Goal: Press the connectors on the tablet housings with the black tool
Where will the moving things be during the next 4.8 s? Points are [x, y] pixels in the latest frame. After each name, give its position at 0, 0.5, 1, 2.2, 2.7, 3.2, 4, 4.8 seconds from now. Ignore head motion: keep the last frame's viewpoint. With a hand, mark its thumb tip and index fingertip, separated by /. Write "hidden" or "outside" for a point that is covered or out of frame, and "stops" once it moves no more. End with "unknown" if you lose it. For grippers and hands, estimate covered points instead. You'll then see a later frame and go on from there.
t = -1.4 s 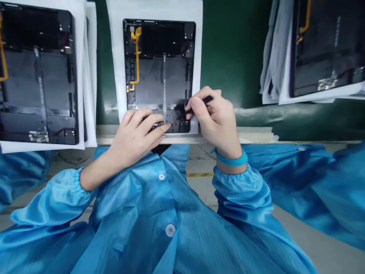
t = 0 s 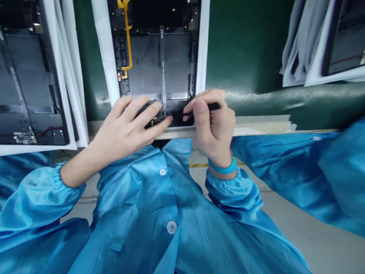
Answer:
black tweezers: [204, 110] [201, 111] [202, 112] [198, 114] [196, 114] [198, 114] [193, 114] [194, 114]
right hand: [197, 102]/[184, 117] [196, 104]/[183, 117] [195, 106]/[185, 116] [191, 109]/[177, 119] [187, 111]/[179, 118] [188, 111]/[180, 118] [180, 113]/[175, 118] [182, 112]/[176, 117]

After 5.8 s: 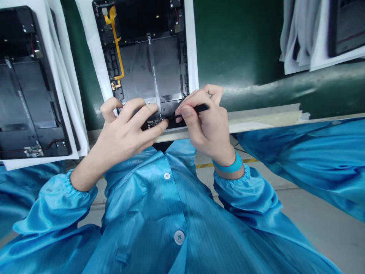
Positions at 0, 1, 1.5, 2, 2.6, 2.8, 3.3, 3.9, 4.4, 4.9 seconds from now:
black tweezers: [192, 111] [191, 114] [190, 113] [207, 103] [216, 102] [217, 103] [217, 103] [218, 103] [217, 103] [207, 105]
left hand: [152, 130]/[165, 124] [153, 128]/[165, 125] [151, 128]/[165, 126] [161, 116]/[156, 121] [174, 112]/[150, 108] [171, 117]/[149, 112] [168, 116]/[146, 111] [166, 113]/[148, 113] [164, 114]/[152, 116] [159, 113]/[154, 114]
right hand: [180, 109]/[176, 119] [180, 112]/[172, 118] [180, 111]/[176, 118] [210, 94]/[191, 106] [218, 89]/[202, 101] [218, 91]/[200, 100] [215, 90]/[199, 107] [219, 89]/[201, 105] [219, 90]/[200, 102] [205, 96]/[184, 110]

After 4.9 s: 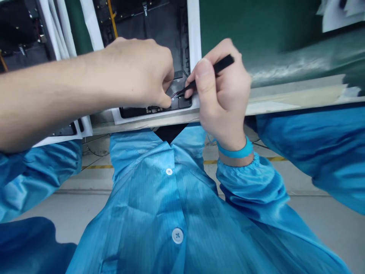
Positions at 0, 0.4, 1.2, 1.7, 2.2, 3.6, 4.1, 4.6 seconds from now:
black tweezers: [205, 77] [190, 84] [188, 86] [192, 83] [204, 75] [209, 74] [211, 74] [216, 94]
left hand: [159, 96]/[154, 98] [158, 106]/[160, 102] [156, 113]/[171, 102] [155, 116]/[172, 104] [157, 112]/[174, 99] [167, 86]/[164, 91] [162, 91]/[163, 90] [172, 83]/[162, 79]
right hand: [200, 63]/[182, 87] [186, 70]/[179, 92] [184, 74]/[178, 93] [187, 73]/[180, 93] [204, 59]/[190, 85] [207, 61]/[192, 86] [212, 53]/[191, 86] unknown

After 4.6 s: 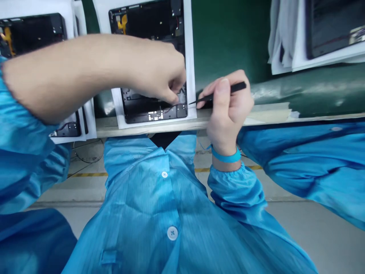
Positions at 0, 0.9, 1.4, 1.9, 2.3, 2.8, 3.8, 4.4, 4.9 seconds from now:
black tweezers: [208, 109] [215, 138] [242, 105] [221, 30] [69, 45] [161, 56] [350, 80] outside outside
black tablet housing with white sheet: [151, 59] [153, 71] [153, 72] [127, 43] outside outside stops
black tablet housing with white sheet: [336, 26] [336, 26] [336, 26] [336, 26] [336, 26] [336, 26] outside outside hidden
left hand: [172, 97]/[163, 92] [117, 16]/[112, 11] [113, 8]/[113, 10] outside outside outside outside outside outside

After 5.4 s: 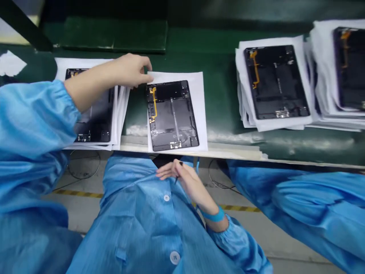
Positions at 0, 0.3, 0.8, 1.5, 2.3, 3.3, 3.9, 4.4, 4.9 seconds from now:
black tweezers: [179, 171] [211, 122] [210, 128] [211, 126] [212, 120] [212, 131] [211, 135] [207, 137] [203, 138]
black tablet housing with white sheet: [172, 115] [173, 116] [174, 116] [172, 116] [177, 114] [179, 107] stops
left hand: [151, 84]/[152, 80] [142, 99]/[140, 95] [144, 87]/[145, 82] [149, 81]/[154, 80] [169, 75]/[163, 77] [182, 144]/[185, 141] [180, 146]/[187, 142] [175, 145]/[181, 146] [177, 145]/[180, 148]
right hand: [177, 159]/[161, 171] [208, 128]/[205, 138] [201, 124]/[205, 133] [202, 123]/[208, 132] [208, 119]/[204, 126] [210, 124]/[201, 135] [207, 129]/[203, 139] [204, 131]/[196, 141] [200, 133]/[189, 142]

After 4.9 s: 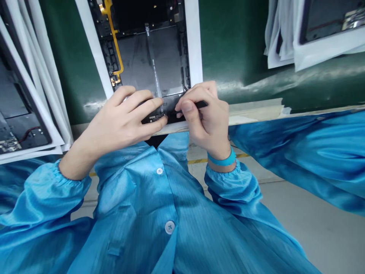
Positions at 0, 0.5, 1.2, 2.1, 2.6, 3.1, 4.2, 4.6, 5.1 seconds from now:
black tweezers: [192, 107] [192, 107] [188, 109] [188, 101] [199, 98] [197, 99] [206, 93] [203, 94] [203, 95]
left hand: [157, 124]/[163, 125] [156, 124]/[162, 120] [160, 125]/[161, 119] [158, 123]/[164, 118] [157, 124]/[165, 118] [161, 123]/[170, 115] [167, 120]/[173, 109] [169, 120]/[170, 110] [168, 120]/[174, 111]
right hand: [184, 102]/[172, 115] [185, 101]/[173, 114] [183, 106]/[171, 112] [182, 96]/[173, 106] [196, 91]/[181, 104] [194, 90]/[181, 104] [209, 78]/[190, 99] [204, 81]/[184, 99] [206, 80]/[184, 101]

